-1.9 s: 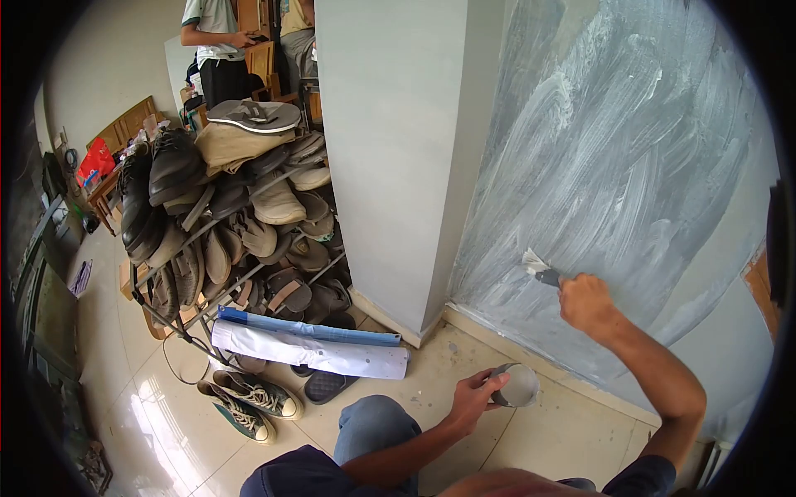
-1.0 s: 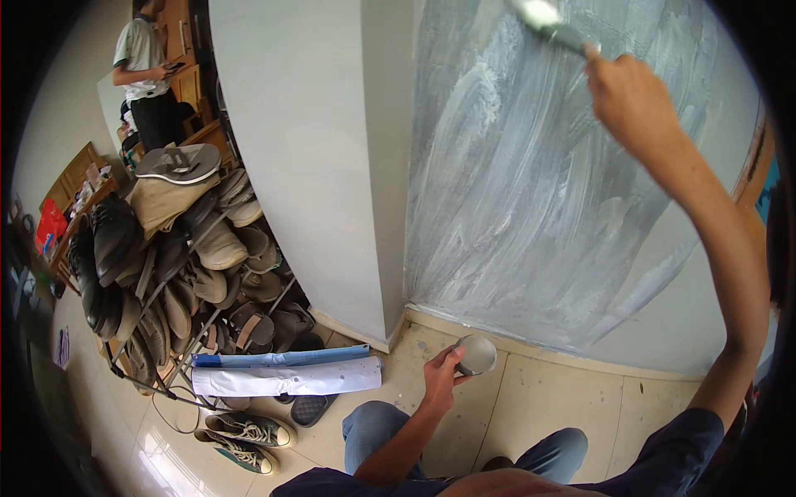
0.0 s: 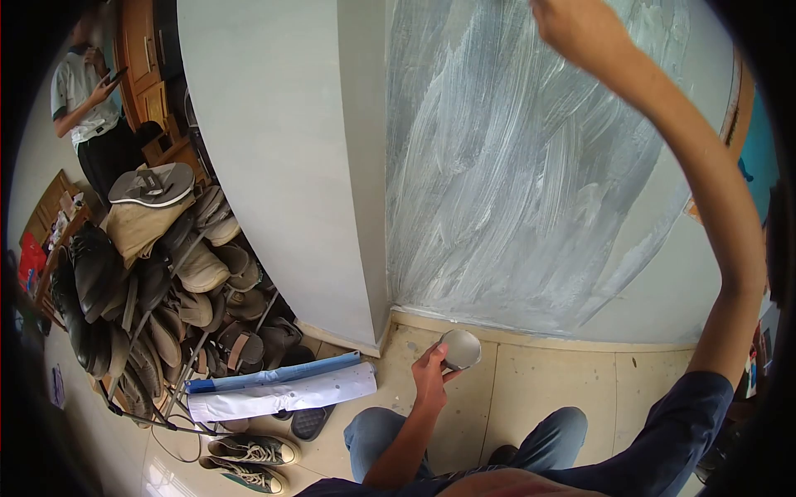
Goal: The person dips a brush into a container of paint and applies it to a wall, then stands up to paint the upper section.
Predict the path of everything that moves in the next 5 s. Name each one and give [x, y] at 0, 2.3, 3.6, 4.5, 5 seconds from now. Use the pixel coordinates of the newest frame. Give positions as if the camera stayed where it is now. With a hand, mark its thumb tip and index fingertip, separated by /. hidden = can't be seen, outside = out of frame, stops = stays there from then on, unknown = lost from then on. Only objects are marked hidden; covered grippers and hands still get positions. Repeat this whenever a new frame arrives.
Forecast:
gray paint-streaked cup: [459, 349] [446, 350] [445, 364] [441, 370] [446, 364]
left hand: [439, 346]/[447, 346] [427, 347]/[432, 341] [424, 363]/[427, 353] [422, 368]/[427, 354] [428, 363]/[431, 351]
right hand: [540, 12]/[536, 1] outside [520, 99]/[527, 101] [506, 157]/[515, 152] [526, 277]/[520, 253]

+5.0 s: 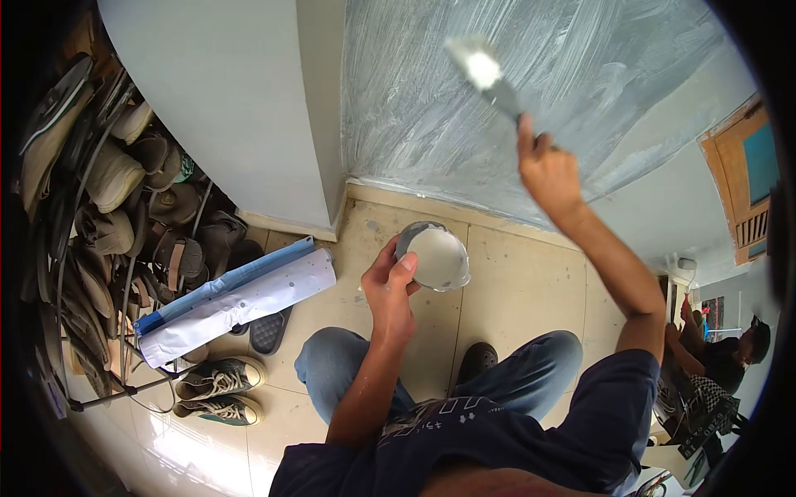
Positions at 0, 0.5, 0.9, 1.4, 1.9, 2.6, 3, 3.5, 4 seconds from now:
paintbrush with dark gray handle: [500, 94] [567, 66] [576, 135] [577, 190] [607, 189] [646, 188] [618, 202] [584, 217] hidden
gray paint-streaked cup: [433, 256] [455, 255] [457, 246] [483, 268] [502, 257] [507, 264] [502, 264] [503, 277] [503, 270]
left hand: [410, 256]/[408, 236] [432, 254]/[426, 235] [432, 241]/[437, 232] [464, 263]/[464, 247] [493, 248]/[483, 242] [501, 258]/[487, 248] [493, 256]/[483, 247] [494, 271]/[485, 257] [492, 262]/[484, 250]
right hand: [535, 147]/[530, 116] [612, 101]/[608, 84] [704, 73]/[706, 65] [599, 219]/[597, 199] [741, 167]/[739, 164] [658, 208]/[661, 208] [745, 170]/[742, 175] [597, 239]/[596, 233] [726, 184]/[724, 182]

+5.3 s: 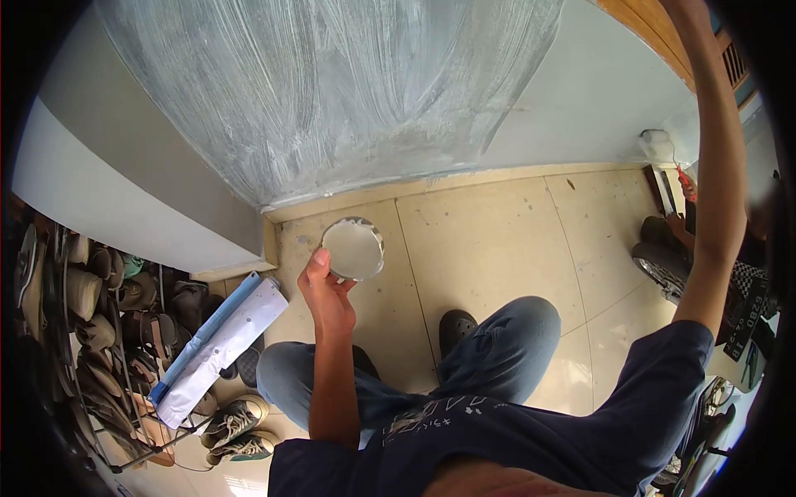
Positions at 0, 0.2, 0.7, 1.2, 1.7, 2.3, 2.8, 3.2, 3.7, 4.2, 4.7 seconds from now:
paintbrush with dark gray handle: hidden hidden [445, 138] [518, 82] [461, 181] [537, 111] [476, 189] [508, 133] [436, 192] [336, 204] [458, 175]
gray paint-streaked cup: [352, 248] [344, 251] [345, 251] [346, 256] [356, 274] [351, 282] [341, 286] [340, 290] [330, 295] [312, 301] [304, 300]
left hand: [317, 252]/[334, 238] [306, 256]/[324, 239] [307, 257]/[325, 241] [313, 266]/[328, 244] [318, 288]/[333, 263] [314, 301]/[330, 272] [300, 307]/[311, 275] [293, 315]/[311, 277] [285, 324]/[305, 285] [273, 327]/[296, 288] [269, 316]/[289, 277]

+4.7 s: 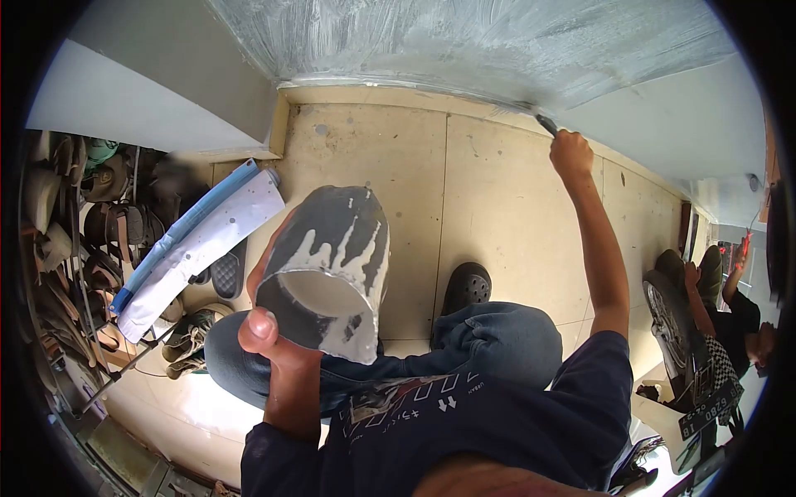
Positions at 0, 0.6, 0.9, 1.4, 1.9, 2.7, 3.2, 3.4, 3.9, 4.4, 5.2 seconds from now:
paintbrush with dark gray handle: [545, 123] [356, 89] [280, 95] [276, 117] [284, 139] [273, 164] [287, 104] [299, 90] [454, 101] [569, 131] [570, 137]
gray paint-streaked cup: [326, 273] [266, 292] [255, 301] [254, 301] [260, 298] [258, 301] [265, 303] [283, 303] [325, 292] [363, 287] [399, 303]
left hand: [258, 314]/[302, 213] [215, 334]/[255, 242] [204, 341]/[242, 254] [204, 338]/[242, 255] [209, 335]/[248, 253] [208, 338]/[248, 253] [218, 344]/[254, 257] [237, 348]/[266, 254] [245, 361]/[256, 271] [276, 355]/[292, 255] [320, 383]/[334, 260]
right hand: [555, 141]/[559, 143] [360, 111]/[360, 113] [297, 119]/[299, 119] [302, 133]/[307, 133] [316, 137]/[322, 131] [305, 164]/[311, 159] [314, 118]/[321, 116] [317, 109]/[319, 110] [469, 122]/[469, 124] [581, 154]/[583, 157] [569, 163]/[566, 166]

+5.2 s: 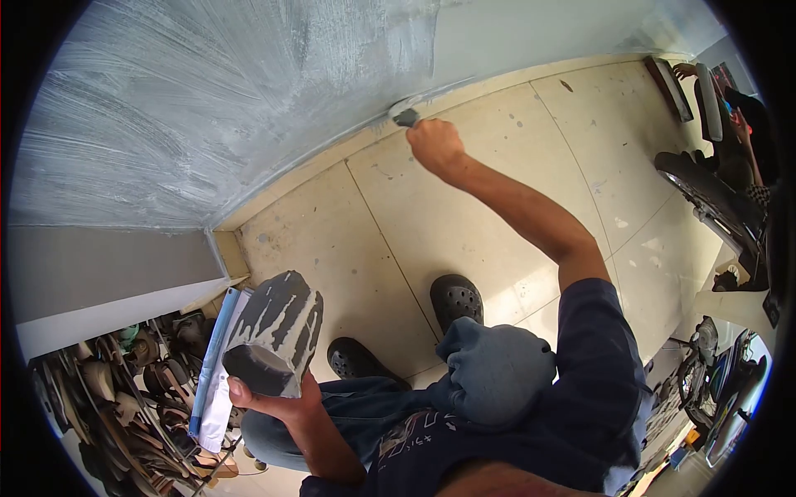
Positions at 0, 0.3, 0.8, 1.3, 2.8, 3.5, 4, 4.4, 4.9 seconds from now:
paintbrush with dark gray handle: [407, 117] [414, 114] [477, 94] [442, 38] [419, 158] hidden [435, 136] [445, 144] hidden
gray paint-streaked cup: [274, 334] [261, 349] [263, 344] [251, 358] [224, 400] [228, 401] [229, 402] [230, 403] [235, 405]
left hand: [224, 384]/[232, 324] [217, 399]/[224, 336] [219, 391]/[227, 331] [204, 407]/[213, 342] [195, 428]/[200, 371] [196, 429]/[204, 369] unknown
right hand: [422, 138]/[425, 141] [443, 132]/[445, 133] [492, 106]/[493, 110] [479, 52]/[485, 47] [422, 177]/[422, 196] unknown

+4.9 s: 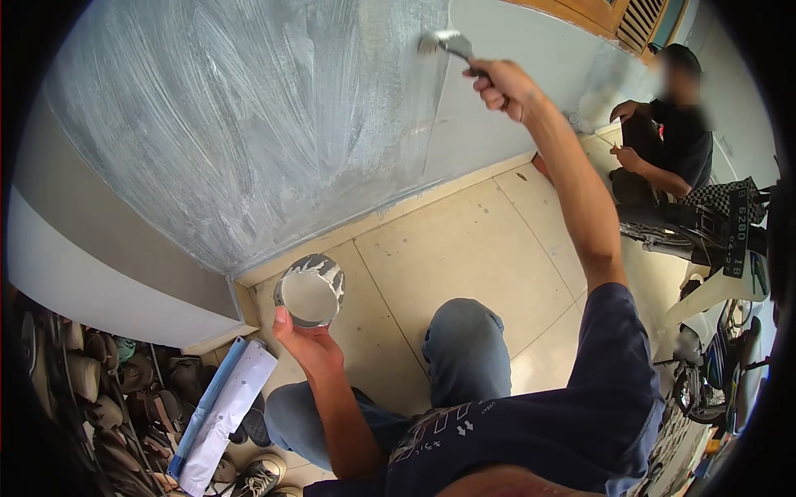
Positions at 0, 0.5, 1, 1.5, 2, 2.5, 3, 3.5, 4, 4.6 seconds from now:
paintbrush with dark gray handle: [458, 47] [449, 86] [426, 193] outside [385, 184] [377, 128] outside [393, 189] outside hidden
gray paint-streaked cup: [310, 291] [313, 291] [313, 283] [313, 275] [309, 278] [304, 281] [305, 281] [306, 271] [277, 57] hidden
right hand: [471, 62]/[467, 77] [459, 104]/[452, 122] [430, 197]/[428, 209] [472, 15]/[465, 37] [391, 193]/[395, 210] [386, 136]/[387, 142] outside [402, 198]/[399, 213] outside unknown

